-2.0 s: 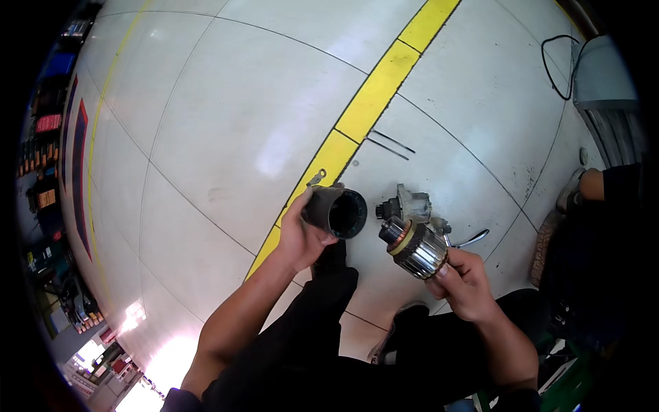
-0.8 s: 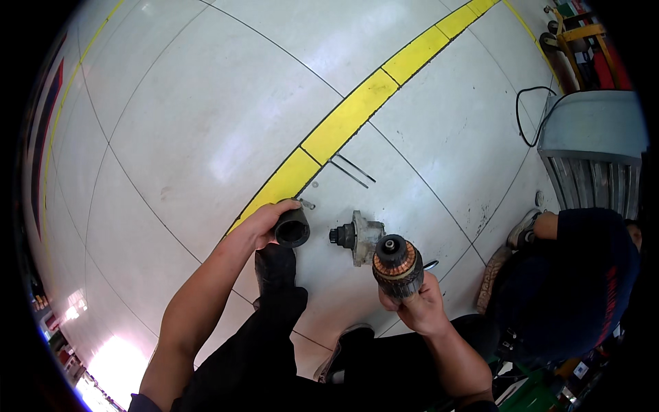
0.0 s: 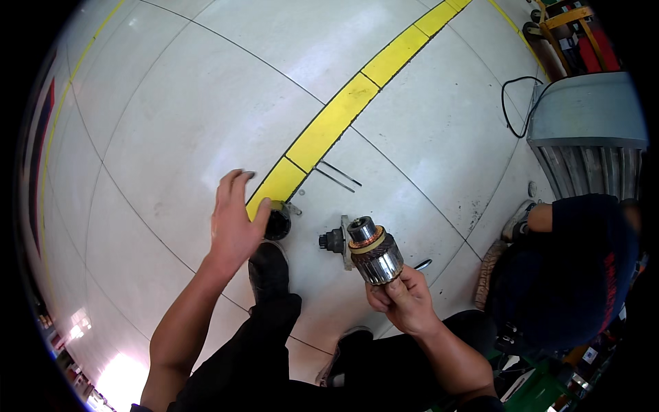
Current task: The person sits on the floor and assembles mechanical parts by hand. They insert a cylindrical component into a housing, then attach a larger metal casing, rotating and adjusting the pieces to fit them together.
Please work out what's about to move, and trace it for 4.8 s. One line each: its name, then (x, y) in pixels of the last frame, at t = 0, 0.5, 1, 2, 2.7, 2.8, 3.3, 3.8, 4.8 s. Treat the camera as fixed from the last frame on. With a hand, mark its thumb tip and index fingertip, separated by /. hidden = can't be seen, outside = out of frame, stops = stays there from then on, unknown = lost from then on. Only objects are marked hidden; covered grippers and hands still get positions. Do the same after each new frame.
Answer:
armature rotor with copper windings: (375, 253) (381, 286) (390, 303) (382, 300) (378, 299) (377, 298) (377, 296) (378, 292) (357, 224)
left hand: (264, 202)/(250, 179) (326, 261)/(343, 241) (338, 299)/(348, 270) (359, 329)/(360, 261) (366, 334)/(360, 263) (367, 334)/(361, 263) (367, 325)/(357, 262) (360, 308)/(352, 256) (274, 244)/(270, 202)
right hand: (394, 280)/(372, 285) (402, 314)/(374, 314) (400, 333)/(376, 323) (377, 329)/(387, 315) (374, 325)/(393, 312) (375, 325)/(393, 311) (375, 320)/(392, 306) (379, 318)/(393, 303) (368, 234)/(372, 250)

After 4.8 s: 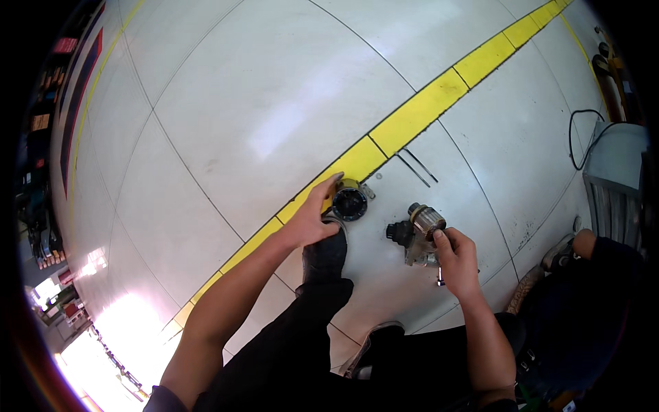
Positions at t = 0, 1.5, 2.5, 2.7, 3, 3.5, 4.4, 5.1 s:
black cylindrical motor casing: (348, 201) (328, 257) (339, 284) (341, 288) (342, 296) (348, 297) (334, 289) (350, 268)
armature rotor with copper windings: (427, 220) (438, 208) (439, 209) (436, 209) (435, 209) (436, 209) (437, 208) (406, 273)
left hand: (337, 223)/(341, 179) (349, 297)/(337, 232) (343, 329)/(355, 258) (349, 329)/(357, 257) (352, 332)/(357, 260) (358, 326)/(364, 259) (344, 316)/(347, 258) (352, 285)/(358, 242)
right hand: (437, 232)/(436, 250) (442, 212)/(452, 221) (444, 217)/(453, 224) (437, 215)/(447, 223) (435, 213)/(446, 221) (436, 209)/(447, 219) (440, 209)/(449, 220) (420, 288)/(439, 289)

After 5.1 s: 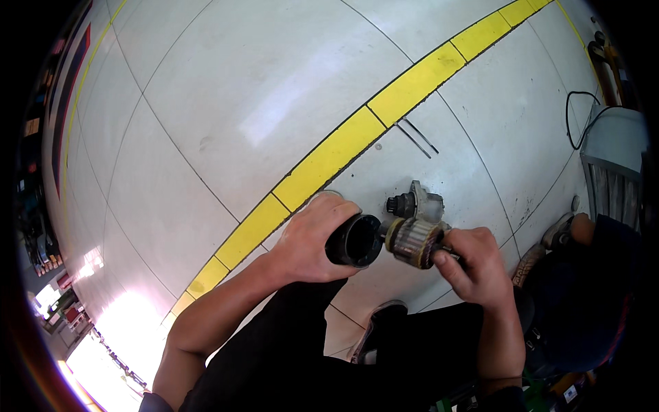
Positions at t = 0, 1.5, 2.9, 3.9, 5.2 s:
black cylindrical motor casing: (353, 240) (354, 249) (375, 238) (421, 217) (470, 209)
armature rotor with copper windings: (414, 242) (382, 258) (390, 230) hidden (470, 210)
round brush holder end cap: hidden hidden (351, 280) (383, 232) (367, 234)
left hand: (355, 260)/(361, 212) (361, 264)/(368, 219) (390, 264)/(375, 229) (403, 260)/(389, 207) (362, 267)/(366, 200)
right hand: (430, 257)/(450, 258) (391, 282)/(417, 280) (377, 243)/(381, 216) (447, 194)/(425, 193) (499, 184)/(456, 177)

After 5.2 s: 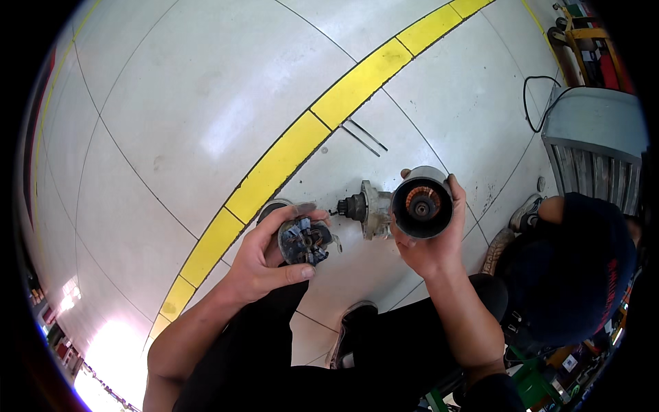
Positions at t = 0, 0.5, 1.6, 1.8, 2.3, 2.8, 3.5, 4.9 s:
black cylindrical motor casing: (422, 203) (421, 184) (410, 187) (409, 186) (389, 206) (342, 263) (327, 265) (283, 256)
armature rotor with copper windings: (422, 204) (413, 186) (416, 189) (415, 188) hidden hidden (342, 262) (309, 251)
round brush holder end cap: (305, 241) (294, 242) (308, 185) stops
left hand: (312, 273)/(310, 205) (316, 278)/(311, 202) (297, 180)/(299, 166) (293, 188)/(293, 171) (362, 257)/(359, 196) (345, 291)/(338, 255) (325, 288)/(329, 244) (289, 272)/(286, 225)
right hand: (450, 174)/(403, 173) (454, 168)/(427, 165) (402, 197)/(424, 172) (403, 198)/(425, 173) (390, 229)/(415, 189) (347, 254)/(357, 247) (340, 269)/(351, 263) (329, 267)/(350, 260)

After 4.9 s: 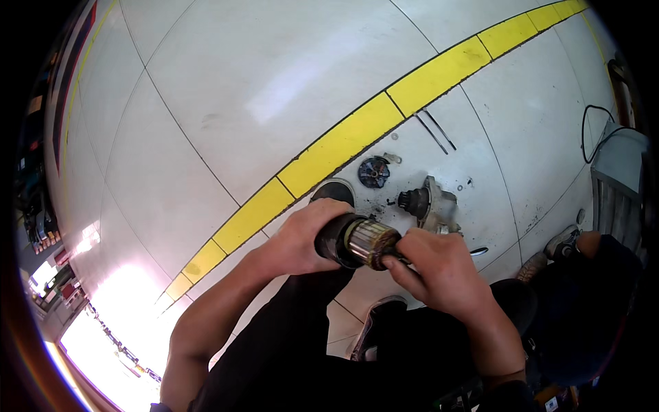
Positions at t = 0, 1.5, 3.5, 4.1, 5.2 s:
black cylindrical motor casing: (336, 240) (392, 225) (350, 266) (234, 184) (262, 196)
armature rotor with copper windings: (371, 242) (400, 224) hidden (418, 195) (409, 173)
left hand: (338, 258)/(346, 208) (381, 247)/(407, 201) (329, 282)/(352, 242) (238, 205)/(227, 168) (279, 207)/(246, 179)
right hand: (388, 263)/(411, 259) (414, 239)/(425, 239) (370, 278)/(380, 270) (426, 210)/(438, 215) (406, 186)/(422, 190)

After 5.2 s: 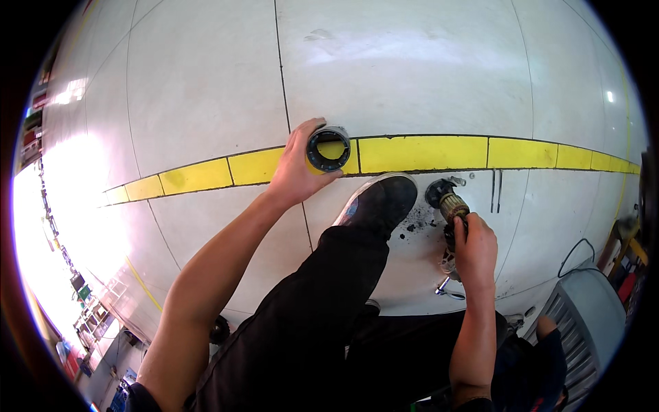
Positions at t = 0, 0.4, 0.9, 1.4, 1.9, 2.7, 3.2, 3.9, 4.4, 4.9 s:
starter drive housing with solenoid: (449, 252) hidden hidden hidden hidden (456, 240) (478, 259) (445, 261) (483, 281) (495, 303)
left hand: (335, 169)/(324, 121) (407, 212)/(428, 187) (418, 210)/(435, 183) (419, 201)/(431, 188) (421, 203)/(430, 188) (448, 218)/(465, 204) (448, 259)/(468, 250) (426, 259)/(459, 233) (450, 279)/(479, 243) (459, 290)/(500, 267)
right hand: (458, 220)/(465, 229) (445, 222)/(455, 229) (445, 217)/(454, 224) (450, 211)/(457, 228) (446, 212)/(462, 220) (440, 264)/(466, 232) (451, 268)/(470, 253) (427, 276)/(444, 261) (465, 296)/(486, 273) (477, 302)/(497, 295)

